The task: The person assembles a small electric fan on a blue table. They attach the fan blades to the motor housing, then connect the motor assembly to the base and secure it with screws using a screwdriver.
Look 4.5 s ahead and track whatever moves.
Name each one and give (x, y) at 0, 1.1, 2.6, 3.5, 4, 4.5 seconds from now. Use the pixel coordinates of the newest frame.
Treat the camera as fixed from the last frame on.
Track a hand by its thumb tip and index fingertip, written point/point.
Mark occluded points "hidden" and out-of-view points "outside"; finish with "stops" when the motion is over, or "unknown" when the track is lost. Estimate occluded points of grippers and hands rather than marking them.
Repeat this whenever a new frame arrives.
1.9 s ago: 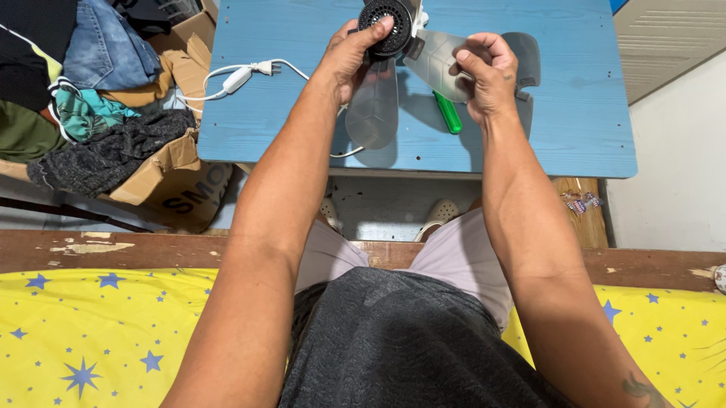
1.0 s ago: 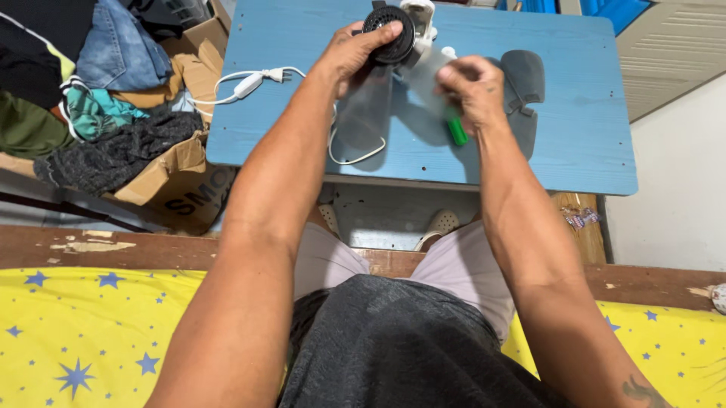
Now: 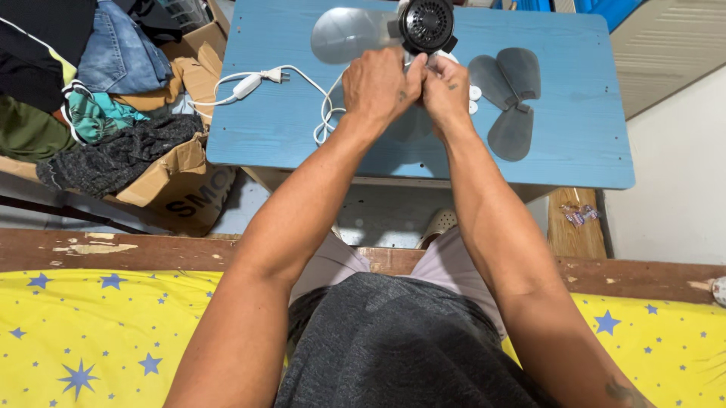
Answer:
fan motor with black hub and white cord: (427, 24) (477, 59) (446, 50) (417, 42) (409, 37) (400, 31)
translucent gray fan blade: (413, 111) (441, 123) (409, 121) (390, 115) (387, 113) (381, 108)
translucent gray fan blade: (510, 133) (510, 133) (502, 137) (479, 88) (471, 86) (469, 81)
left hand: (423, 58)/(396, 71) (474, 59)/(466, 76) (436, 59)/(436, 67) (410, 51)/(414, 56) (402, 47)/(408, 52) (393, 42)/(400, 47)
right hand: (417, 64)/(414, 75) (486, 104)/(482, 109) (487, 112)/(487, 96) (526, 61)/(471, 75) (519, 57)/(460, 70) (484, 85)/(484, 73)

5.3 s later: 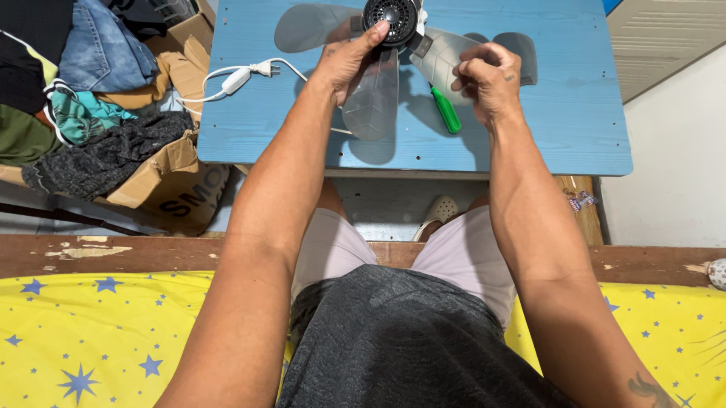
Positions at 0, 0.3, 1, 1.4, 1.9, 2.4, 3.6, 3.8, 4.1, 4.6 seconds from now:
fan motor with black hub and white cord: (390, 19) (397, 22) (393, 37) (401, 32) outside (436, 15) (413, 37) (405, 31) (400, 32) (380, 29)
translucent gray fan blade: (371, 99) (377, 101) (370, 111) (360, 103) (358, 33) (358, 33) (334, 53) (324, 46) (321, 47) (304, 50)
translucent gray fan blade: (446, 62) (446, 61) (435, 77) (437, 96) (429, 77) (422, 98) (398, 115) (390, 111) (385, 112) (370, 109)
translucent gray fan blade: (475, 40) (475, 40) (475, 40) (475, 40) (475, 40) (475, 40) (470, 81) (459, 90) (466, 72) (443, 87)
left hand: (382, 30)/(388, 31) (388, 32)/(394, 35) (385, 43)/(388, 53) (371, 31)/(370, 45) (403, 52)/(396, 50) (435, 23)/(417, 2) (412, 47)/(391, 21) (402, 43)/(382, 16) (397, 48)/(381, 20) (377, 45)/(366, 25)
right hand: (466, 66)/(464, 60) (464, 65)/(463, 61) (439, 69)/(444, 71) (432, 82)/(428, 82) (434, 62)/(427, 56) (446, 79)/(441, 92) (448, 126)/(449, 79) (456, 115)/(458, 86) (469, 86)/(466, 67) (449, 86)/(447, 51)

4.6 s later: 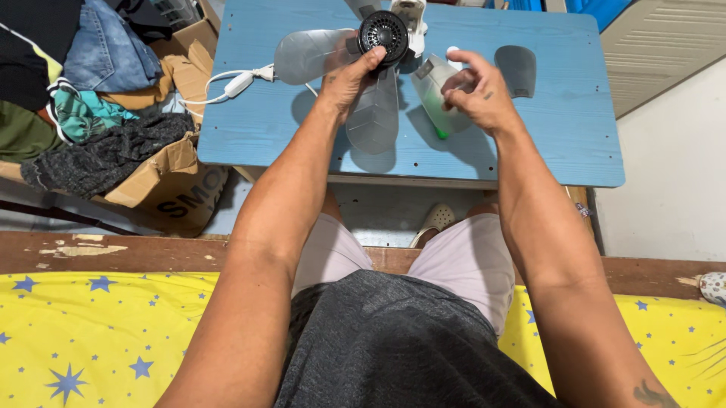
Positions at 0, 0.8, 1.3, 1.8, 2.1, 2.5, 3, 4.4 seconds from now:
fan motor with black hub and white cord: (383, 37) (384, 37) (387, 38) (385, 42) (387, 42) (391, 44) (388, 42) (437, 33)
translucent gray fan blade: (310, 56) (310, 55) (313, 53) (312, 55) (310, 47) (315, 51) (312, 44) (392, 6)
translucent gray fan blade: (372, 114) (370, 117) (370, 116) (369, 116) (366, 117) (371, 119) (365, 117) (351, 74)
translucent gray fan blade: (442, 94) (443, 81) (443, 82) (439, 83) (441, 83) (438, 87) (430, 87) (433, 120)
left hand: (380, 53)/(370, 34) (377, 53)/(378, 42) (380, 54)/(379, 45) (378, 54)/(382, 56) (379, 54)/(382, 59) (385, 54)/(385, 62) (382, 51)/(381, 43) (457, 61)/outside
right hand: (449, 94)/(448, 61) (456, 74)/(455, 56) (457, 75)/(455, 58) (453, 75)/(452, 60) (454, 76)/(453, 60) (443, 78)/(447, 60) (434, 74)/(439, 74) (441, 79)/(432, 80)

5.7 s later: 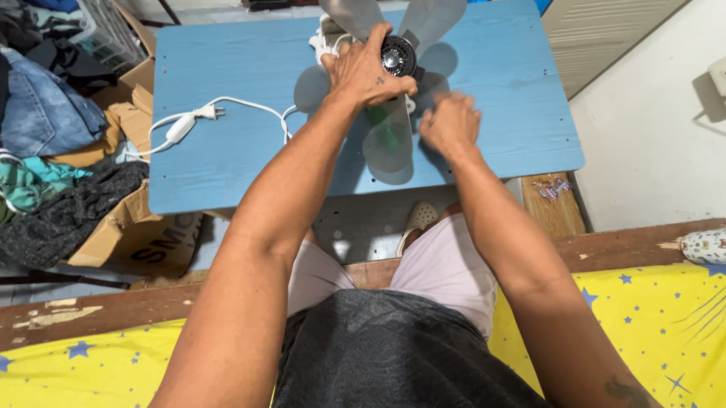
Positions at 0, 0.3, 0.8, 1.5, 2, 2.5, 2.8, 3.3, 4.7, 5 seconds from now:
fan motor with black hub and white cord: (395, 58) (387, 64) (370, 60) (330, 57) (322, 56) (324, 55) (323, 54) (325, 59) (317, 64) (306, 64)
translucent gray fan blade: (352, 14) (343, 19) (322, 22) (270, 27) (262, 30) (264, 29) (262, 30) (261, 32) (259, 30) (243, 39)
translucent gray fan blade: (314, 88) (305, 95) (289, 102) (256, 113) (251, 116) (252, 115) (252, 114) (255, 118) (241, 112) (245, 126)
translucent gray fan blade: (388, 138) (381, 143) (371, 141) (348, 136) (345, 135) (346, 135) (345, 134) (348, 136) (329, 144) (334, 141)
translucent gray fan blade: (434, 95) (435, 81) (430, 86) (401, 60) (394, 58) (399, 56) (399, 55) (393, 62) (373, 80) (365, 67)
left hand: (410, 94)/(386, 27) (403, 99)/(381, 32) (386, 95)/(361, 28) (358, 88)/(316, 24) (349, 88)/(307, 29) (352, 86)/(311, 27) (350, 86)/(311, 28) (351, 88)/(307, 31) (342, 90)/(307, 35) (334, 94)/(298, 39)
right hand: (427, 119)/(440, 105) (430, 113)/(455, 82) (443, 88)/(460, 62) (417, 76)/(442, 45) (405, 72)/(429, 36) (409, 69)/(435, 33) (410, 70)/(436, 31) (403, 76)/(428, 40) (379, 74)/(394, 69) (390, 55)/(397, 41)

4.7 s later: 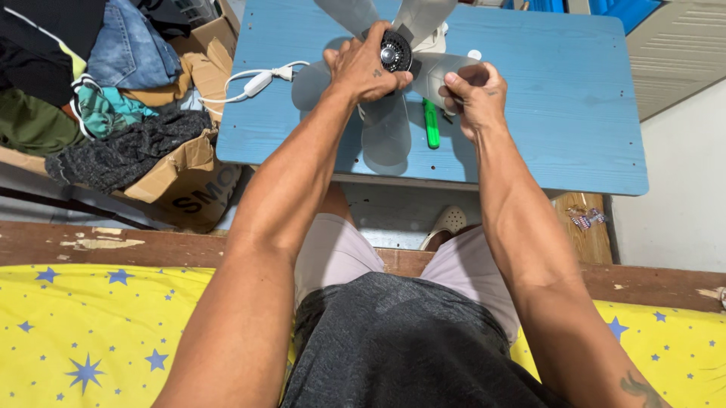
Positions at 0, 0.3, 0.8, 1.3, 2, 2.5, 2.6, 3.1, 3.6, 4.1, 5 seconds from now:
fan motor with black hub and white cord: (391, 53) (381, 52) (382, 39) (403, 52) (370, 79) (372, 76) (375, 76) (363, 83) stops
translucent gray fan blade: (346, 12) (330, 18) hidden hidden (366, 37) (368, 34) (371, 34) (388, 42) stops
translucent gray fan blade: (312, 86) (312, 101) hidden hidden hidden hidden hidden hidden (437, 99) stops
translucent gray fan blade: (386, 131) (391, 130) (402, 96) (393, 118) (381, 148) (386, 150) (387, 149) (388, 162) stops
translucent gray fan blade: (444, 77) (440, 63) (424, 13) (347, 77) (310, 129) (300, 136) (301, 135) (314, 131) stops
pair of white plastic bracket arms: (459, 82) (459, 82) (459, 82) (459, 82) (459, 82) (459, 82) (459, 82) (460, 80) (458, 86) (471, 78) (469, 63)
left hand: (409, 83)/(386, 26) (401, 86)/(376, 28) (393, 35)/(377, 23) (364, 18)/(389, 45) (333, 94)/(326, 85) (381, 97)/(368, 31) (381, 95)/(373, 28) (420, 81)/(425, 66) (408, 104)/(406, 100) (406, 99)/(413, 89) (431, 74)/(428, 47)
right hand: (447, 74)/(462, 72) (464, 56)/(470, 46) (439, 67)/(439, 56) (408, 74)/(430, 25) (370, 84)/(387, 46) (389, 88)/(395, 47) (405, 86)/(408, 50) (461, 97)/(466, 82) (455, 109)/(474, 86) (468, 97)/(479, 86) (461, 89)/(463, 75)

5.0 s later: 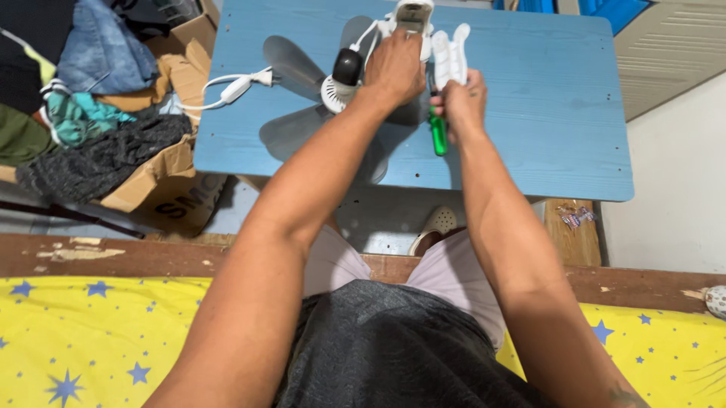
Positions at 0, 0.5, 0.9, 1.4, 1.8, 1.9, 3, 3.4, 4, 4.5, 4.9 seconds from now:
translucent gray fan blade: (417, 97) (417, 97) (417, 97) (417, 97) (417, 97) (417, 97) hidden hidden (393, 130) (387, 140) (383, 142)
translucent gray fan blade: (372, 162) (372, 162) (372, 162) (372, 162) (372, 162) (372, 162) (372, 162) (372, 162) (338, 148) (324, 145) (319, 144)
translucent gray fan blade: (292, 133) (292, 133) (292, 133) (292, 133) (292, 133) (292, 133) (292, 133) (292, 133) (267, 105) (259, 93) (254, 89)
white fan clip base: (410, 25) (412, 27) (428, 39) (449, 54) (449, 46) (445, 50) (437, 77) (435, 99) (448, 98) stops
pair of white plastic bracket arms: (450, 59) (464, 70) (484, 66) (488, 69) (495, 60) (503, 52) (474, 49) (458, 48) (418, 61) stops
left hand: (416, 70)/(413, 42) (410, 60)/(411, 50) (446, 77)/(439, 70) (439, 50)/(442, 18) (436, 25)/(438, 3) (434, 34)/(438, 7) (432, 120)/(410, 92) (435, 112)/(415, 91) (362, 80)/(364, 51) (356, 88)/(351, 35) (348, 89)/(349, 48)
right hand: (448, 85)/(450, 70) (462, 99)/(476, 84) (480, 97)/(492, 82) (479, 95)/(490, 85) (480, 88)/(492, 80) (484, 78)/(497, 69) (464, 76)/(475, 56) (461, 77)/(463, 48) (427, 91)/(426, 58) (438, 93)/(430, 69) (425, 68)/(425, 72)

